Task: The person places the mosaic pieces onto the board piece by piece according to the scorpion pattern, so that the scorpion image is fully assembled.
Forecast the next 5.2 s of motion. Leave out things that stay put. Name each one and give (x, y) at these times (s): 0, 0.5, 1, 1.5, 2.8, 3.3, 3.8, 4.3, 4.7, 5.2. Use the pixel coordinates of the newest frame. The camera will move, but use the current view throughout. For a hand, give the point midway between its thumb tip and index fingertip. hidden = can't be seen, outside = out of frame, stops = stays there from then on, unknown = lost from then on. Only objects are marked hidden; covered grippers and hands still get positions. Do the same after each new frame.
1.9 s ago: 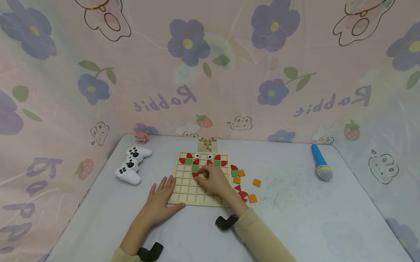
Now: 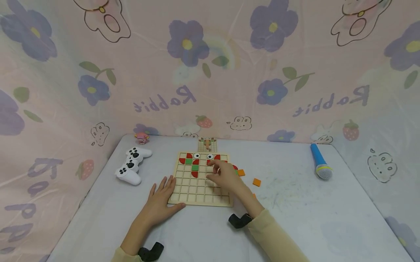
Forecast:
green square tile: (235, 173) (235, 173) (235, 173) (235, 173) (234, 173) (234, 173) (235, 173) (234, 173) (236, 171) (223, 165)
right hand: (209, 173) (249, 171) (262, 173) (253, 172) (237, 167) (238, 173) (238, 175) (238, 175) (239, 172) (226, 167)

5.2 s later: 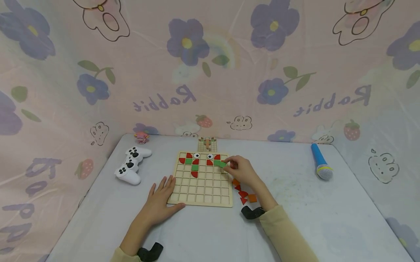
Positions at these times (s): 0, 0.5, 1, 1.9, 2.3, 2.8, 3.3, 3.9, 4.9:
green square tile: (222, 165) (209, 167) stops
right hand: (226, 167) (211, 169) (213, 170) (213, 170) (213, 170) (234, 163) (250, 182) (246, 197) (245, 200)

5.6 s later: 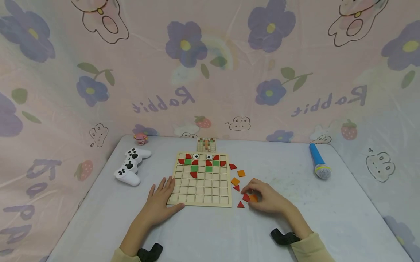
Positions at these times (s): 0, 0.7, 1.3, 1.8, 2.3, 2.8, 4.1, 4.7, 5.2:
red quarter-circle tile: (246, 197) (246, 194) (243, 187) (221, 176) (208, 174) stops
right hand: (247, 199) (246, 198) (242, 190) (220, 178) (208, 177) (208, 177) (213, 172) (251, 168) (257, 174)

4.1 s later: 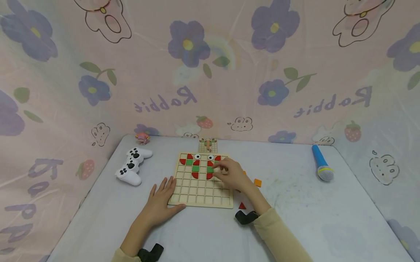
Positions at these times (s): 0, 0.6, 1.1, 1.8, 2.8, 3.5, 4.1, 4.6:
orange square tile: (258, 183) (258, 183) (258, 183) (258, 183) (257, 179) (247, 169) (214, 162) (205, 161)
right hand: (214, 173) (252, 169) (259, 175) (259, 184) (260, 182) (249, 172) (216, 163) (206, 162)

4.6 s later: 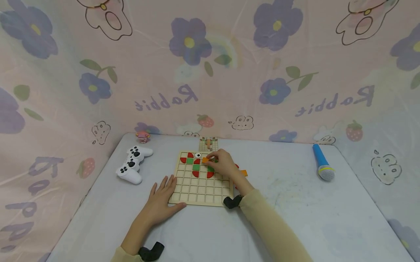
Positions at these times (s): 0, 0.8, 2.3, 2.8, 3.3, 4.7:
right hand: (207, 161) (206, 162) (248, 161) (249, 171) (248, 174) (247, 174)

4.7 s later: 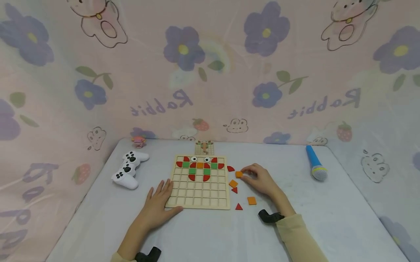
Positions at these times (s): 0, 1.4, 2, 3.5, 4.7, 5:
orange square tile: (239, 174) (207, 165) (201, 169) stops
right hand: (243, 176) (211, 167) (203, 172) (205, 170) (239, 184) (237, 186)

